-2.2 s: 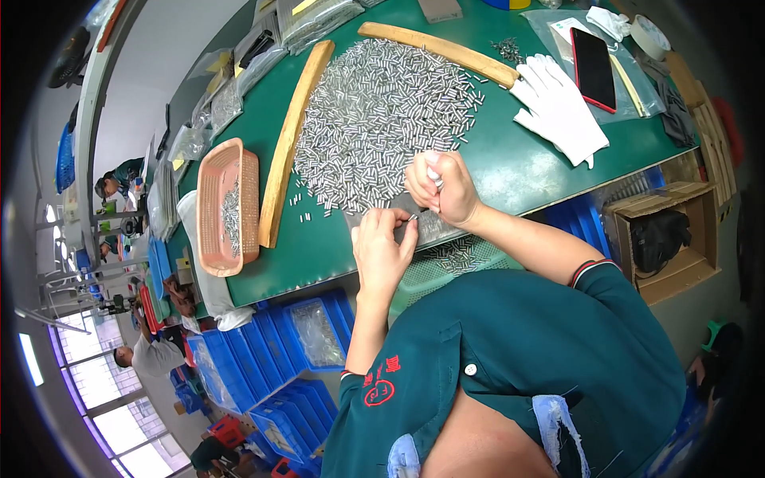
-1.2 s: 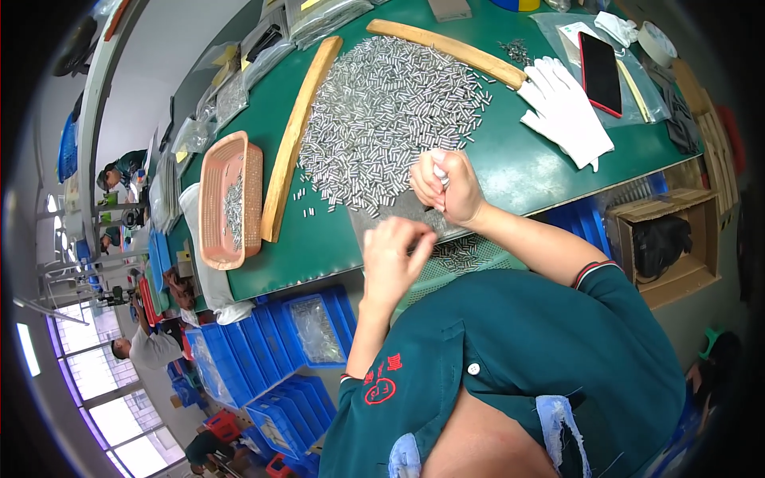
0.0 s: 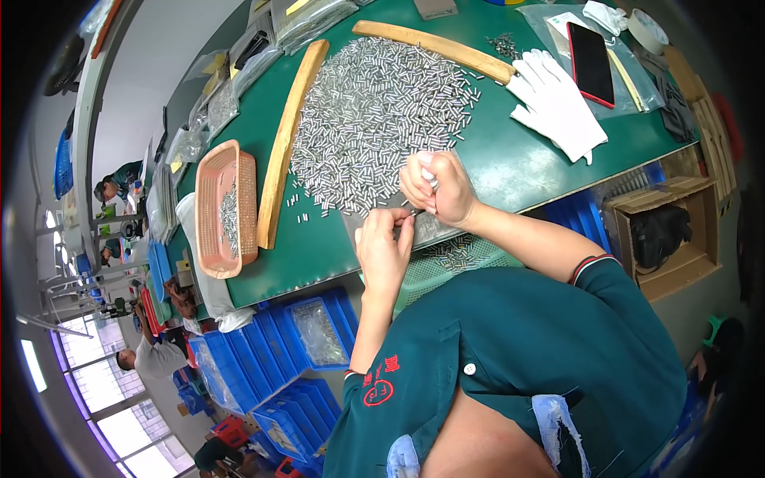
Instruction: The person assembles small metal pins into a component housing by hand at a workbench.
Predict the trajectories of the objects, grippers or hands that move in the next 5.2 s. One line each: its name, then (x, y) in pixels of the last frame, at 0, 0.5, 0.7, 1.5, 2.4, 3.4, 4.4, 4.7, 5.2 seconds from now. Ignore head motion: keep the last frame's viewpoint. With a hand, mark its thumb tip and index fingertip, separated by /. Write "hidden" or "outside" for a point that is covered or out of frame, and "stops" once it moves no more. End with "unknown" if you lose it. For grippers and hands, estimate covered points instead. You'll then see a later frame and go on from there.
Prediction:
small metal pin: hidden hidden hidden hidden hidden (388, 208) (412, 212) stops
left hand: (410, 220)/(404, 219) (411, 218)/(404, 219) (409, 219)/(402, 219) (410, 220)/(405, 214) (409, 222)/(404, 222) (388, 218)/(384, 212) (408, 218)/(403, 216) (407, 217)/(402, 214) (411, 221)/(409, 214)
right hand: (420, 151)/(433, 190) (417, 170)/(430, 204) (414, 174)/(428, 205) (424, 156)/(435, 193) (419, 157)/(430, 194) (424, 152)/(433, 190) (423, 160)/(433, 195) (416, 155)/(426, 193) (425, 148)/(432, 187)

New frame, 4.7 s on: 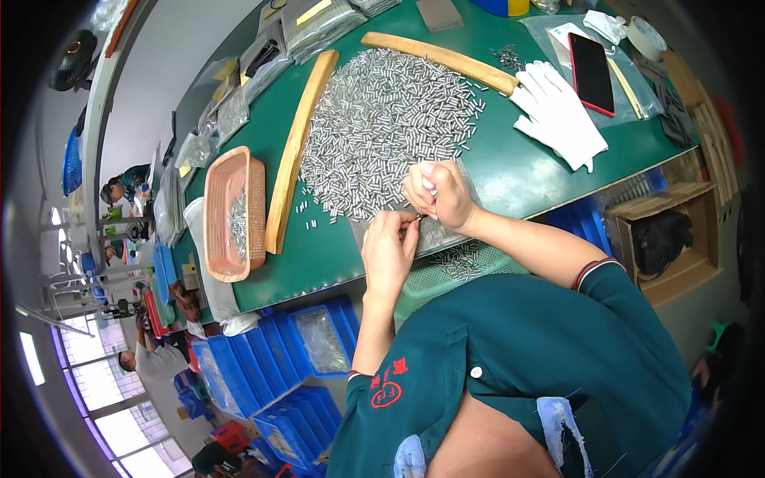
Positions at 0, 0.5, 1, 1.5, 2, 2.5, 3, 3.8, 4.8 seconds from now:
small metal pin: hidden hidden hidden hidden hidden (415, 207) (420, 214) (420, 220) (425, 227)

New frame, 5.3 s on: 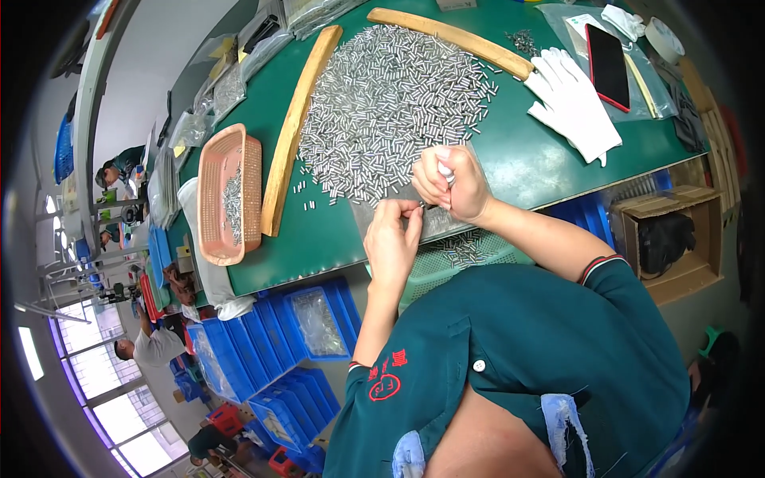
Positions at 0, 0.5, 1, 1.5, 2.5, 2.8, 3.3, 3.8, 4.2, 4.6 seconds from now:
white-handled pointed hand tool: (447, 180) (443, 191) (452, 150) (459, 151) (481, 177) (504, 184) (509, 175) (408, 198) (439, 187) (446, 187)
small metal pin: hidden hidden hidden hidden hidden hidden hidden (387, 204) (426, 208) (425, 210)
left hand: (418, 211)/(411, 210) (420, 212)/(413, 212) (432, 254)/(430, 248) (469, 283)/(476, 263) (466, 297)/(472, 285) (484, 272)/(490, 261) (457, 278)/(465, 267) (384, 212)/(378, 206) (420, 214)/(414, 210) (423, 218)/(417, 212)
right hand: (438, 148)/(448, 186) (434, 159)/(446, 198) (452, 106)/(457, 145) (451, 111)/(462, 148) (482, 147)/(482, 184) (507, 159)/(504, 194) (514, 145)/(509, 174) (391, 169)/(368, 183) (430, 141)/(450, 189) (444, 141)/(453, 187)

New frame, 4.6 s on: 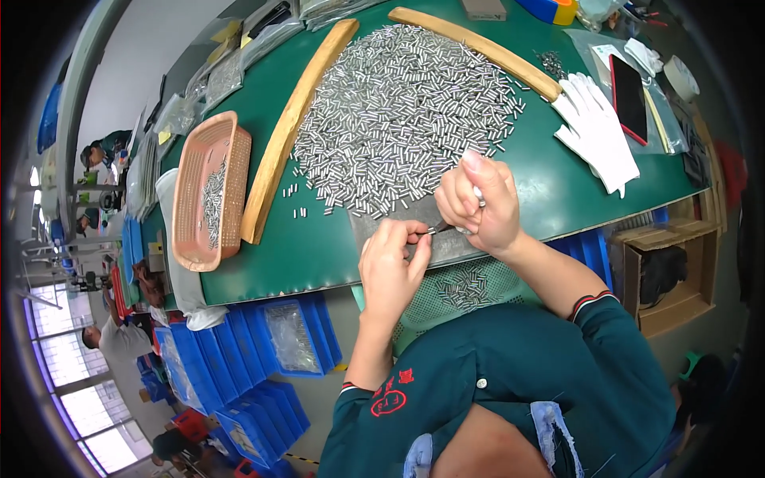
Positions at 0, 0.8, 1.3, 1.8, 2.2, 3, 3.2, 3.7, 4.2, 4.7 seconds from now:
white-handled pointed hand tool: (470, 207) (472, 205) (453, 222) (471, 206) (469, 209) (456, 227) (466, 212) (470, 210) (471, 209) (461, 221)
small metal pin: (430, 231) (424, 231) (425, 235) (427, 235) (429, 234) (429, 236) (437, 249) hidden hidden hidden
small metal pin: hidden hidden hidden hidden hidden hidden hidden (383, 220) (427, 235) (429, 233)
left hand: (427, 239)/(421, 232) (420, 239)/(414, 235) (421, 240)/(415, 235) (423, 242)/(424, 235) (423, 240)/(416, 236) (425, 240)/(417, 239) (434, 257)/(427, 255) (380, 227)/(374, 225) (423, 241)/(418, 241) (424, 242)/(419, 240)
right hand: (475, 154)/(475, 207) (470, 154)/(471, 207) (445, 192)/(449, 232) (468, 162)/(471, 212) (464, 164)/(470, 214) (450, 188)/(463, 233) (459, 166)/(471, 219) (464, 166)/(475, 219) (466, 162)/(473, 218) (452, 182)/(464, 230)

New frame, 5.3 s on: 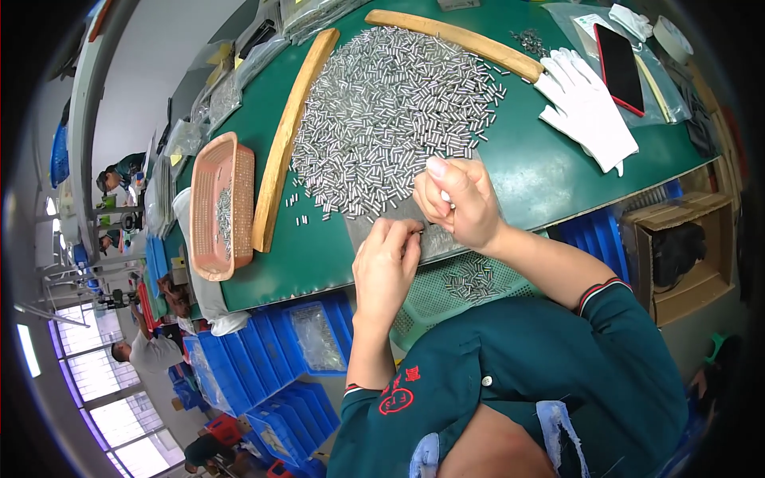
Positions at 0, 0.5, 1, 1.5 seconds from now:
left hand: (414, 238)/(413, 230) (419, 240)/(413, 237) (421, 240)/(415, 237) (419, 254)/(414, 254)

